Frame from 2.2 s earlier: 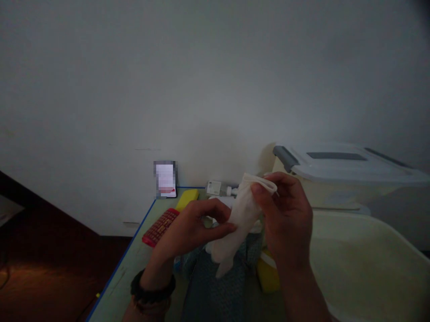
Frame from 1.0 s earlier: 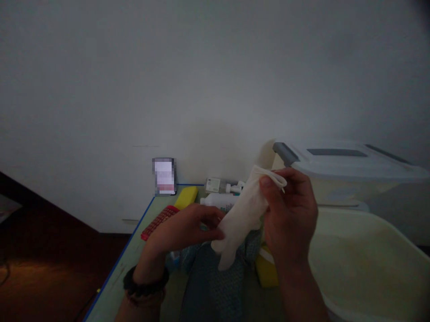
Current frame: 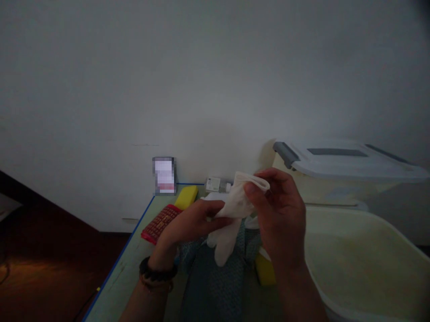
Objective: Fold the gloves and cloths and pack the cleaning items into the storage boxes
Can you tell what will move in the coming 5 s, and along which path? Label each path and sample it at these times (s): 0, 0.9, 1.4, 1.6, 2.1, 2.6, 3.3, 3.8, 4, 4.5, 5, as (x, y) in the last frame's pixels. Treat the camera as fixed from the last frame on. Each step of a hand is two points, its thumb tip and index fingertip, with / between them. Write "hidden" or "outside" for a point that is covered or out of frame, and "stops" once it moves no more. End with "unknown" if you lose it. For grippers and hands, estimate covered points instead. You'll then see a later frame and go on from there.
white rubber glove: (235, 209) (199, 197) (208, 208) (211, 213) (212, 215) (212, 214) (218, 215) (220, 207) (216, 209) (218, 210) (212, 208)
left hand: (232, 222)/(230, 227) (192, 182)/(199, 178) (206, 198)/(210, 192) (209, 202)/(210, 197) (211, 203)/(211, 198) (213, 204)/(213, 197) (205, 193)/(206, 192) (204, 184)/(197, 188) (201, 186)/(199, 189) (212, 191)/(218, 191) (207, 192)/(216, 193)
right hand: (246, 186)/(258, 178) (222, 216)/(211, 218) (222, 205)/(220, 194) (225, 199)/(224, 192) (226, 197)/(225, 200) (226, 198)/(224, 187) (234, 191)/(237, 181) (234, 190)/(236, 182) (234, 192)/(239, 184) (230, 194)/(232, 185) (230, 190)/(231, 185)

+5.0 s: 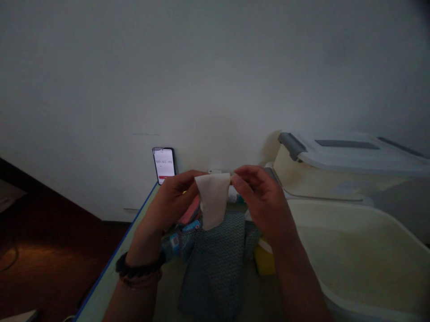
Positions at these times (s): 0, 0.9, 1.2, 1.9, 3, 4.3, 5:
left hand: (207, 181)/(217, 183) (206, 180)/(200, 176) (204, 178)/(192, 174) (201, 174)/(192, 169) (206, 183)/(212, 175) (216, 193)/(218, 184) (211, 189)/(211, 181)
right hand: (232, 179)/(232, 175) (228, 182)/(226, 184) (228, 183)/(227, 182) (227, 184)/(228, 181) (229, 183)/(237, 173) (222, 185)/(223, 180) (221, 188)/(219, 181)

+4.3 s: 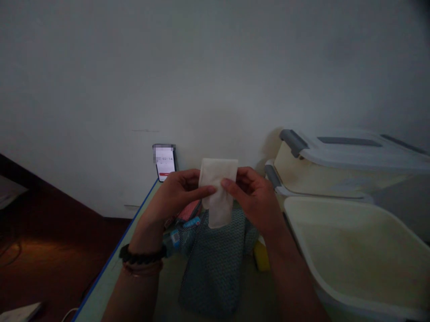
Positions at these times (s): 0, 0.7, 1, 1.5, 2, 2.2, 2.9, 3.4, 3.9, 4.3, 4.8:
white rubber glove: (219, 188) (213, 187) (214, 185) (215, 186) (214, 187) (214, 188) (217, 191) (214, 181) (214, 199) (209, 197) (209, 194)
left hand: (217, 189)/(219, 181) (212, 186)/(212, 177) (210, 185)/(211, 176) (209, 181)/(210, 188) (207, 181)/(210, 193) (208, 179)/(209, 195) (214, 185)/(211, 201) (211, 184)/(212, 193) (208, 188)/(214, 178) (204, 185)/(211, 179) (200, 186)/(211, 180)

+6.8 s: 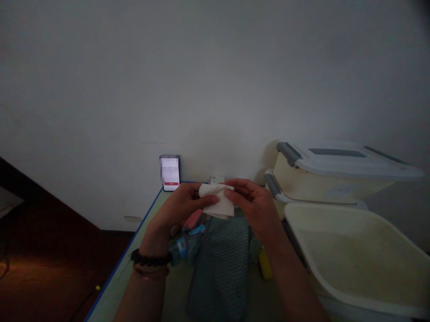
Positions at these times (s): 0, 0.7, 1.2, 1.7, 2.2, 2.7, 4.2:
white rubber glove: (218, 199) (224, 220) (225, 232) (222, 231) (220, 224) stops
left hand: (220, 200)/(216, 203) (214, 210)/(217, 209) (218, 221)/(218, 224) (217, 223)/(215, 224) (214, 217)/(211, 216) (215, 220)/(212, 213) (217, 223)/(220, 214)
right hand: (225, 191)/(224, 185) (229, 210)/(227, 205) (229, 222)/(230, 218) (225, 223)/(227, 218) (224, 217)/(224, 213) (225, 221)/(223, 213) (231, 227)/(230, 213)

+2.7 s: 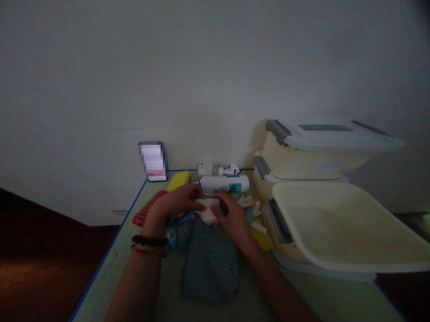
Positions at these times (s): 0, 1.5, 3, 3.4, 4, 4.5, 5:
white rubber glove: (209, 210) (211, 212) (210, 213) (212, 215) (161, 191) (197, 199) (213, 210)
open cream storage box: (343, 229) (343, 229) hidden (324, 234) (246, 239) (233, 234) (226, 234)
left hand: (204, 207)/(201, 200) (207, 210)/(209, 201) (217, 205)/(212, 198) (216, 208)/(217, 207) (165, 178)/(161, 176) (207, 185)/(199, 180) (220, 204)/(221, 202)

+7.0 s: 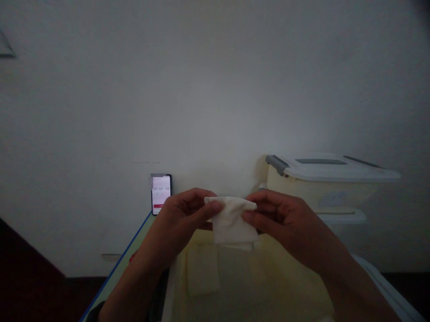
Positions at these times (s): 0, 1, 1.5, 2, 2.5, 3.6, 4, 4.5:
white rubber glove: (233, 221) (232, 221) (230, 222) (227, 222) (232, 232) (241, 272) (236, 267) (238, 269)
open cream storage box: (239, 281) (239, 281) (239, 281) (239, 281) (239, 281) (242, 286) (244, 288) (246, 289)
left hand: (225, 203)/(221, 205) (235, 227)/(239, 217) (235, 226)/(239, 217) (238, 236)/(236, 225) (244, 253)/(244, 241) (213, 225)/(217, 212) (207, 222)/(217, 212) (207, 224)/(216, 212)
right hand: (241, 215)/(240, 211) (239, 215)/(241, 210) (238, 220)/(242, 215) (239, 223)/(238, 209) (234, 228)/(227, 215) (233, 260)/(233, 264) (233, 256)/(236, 260) (233, 257)/(237, 262)

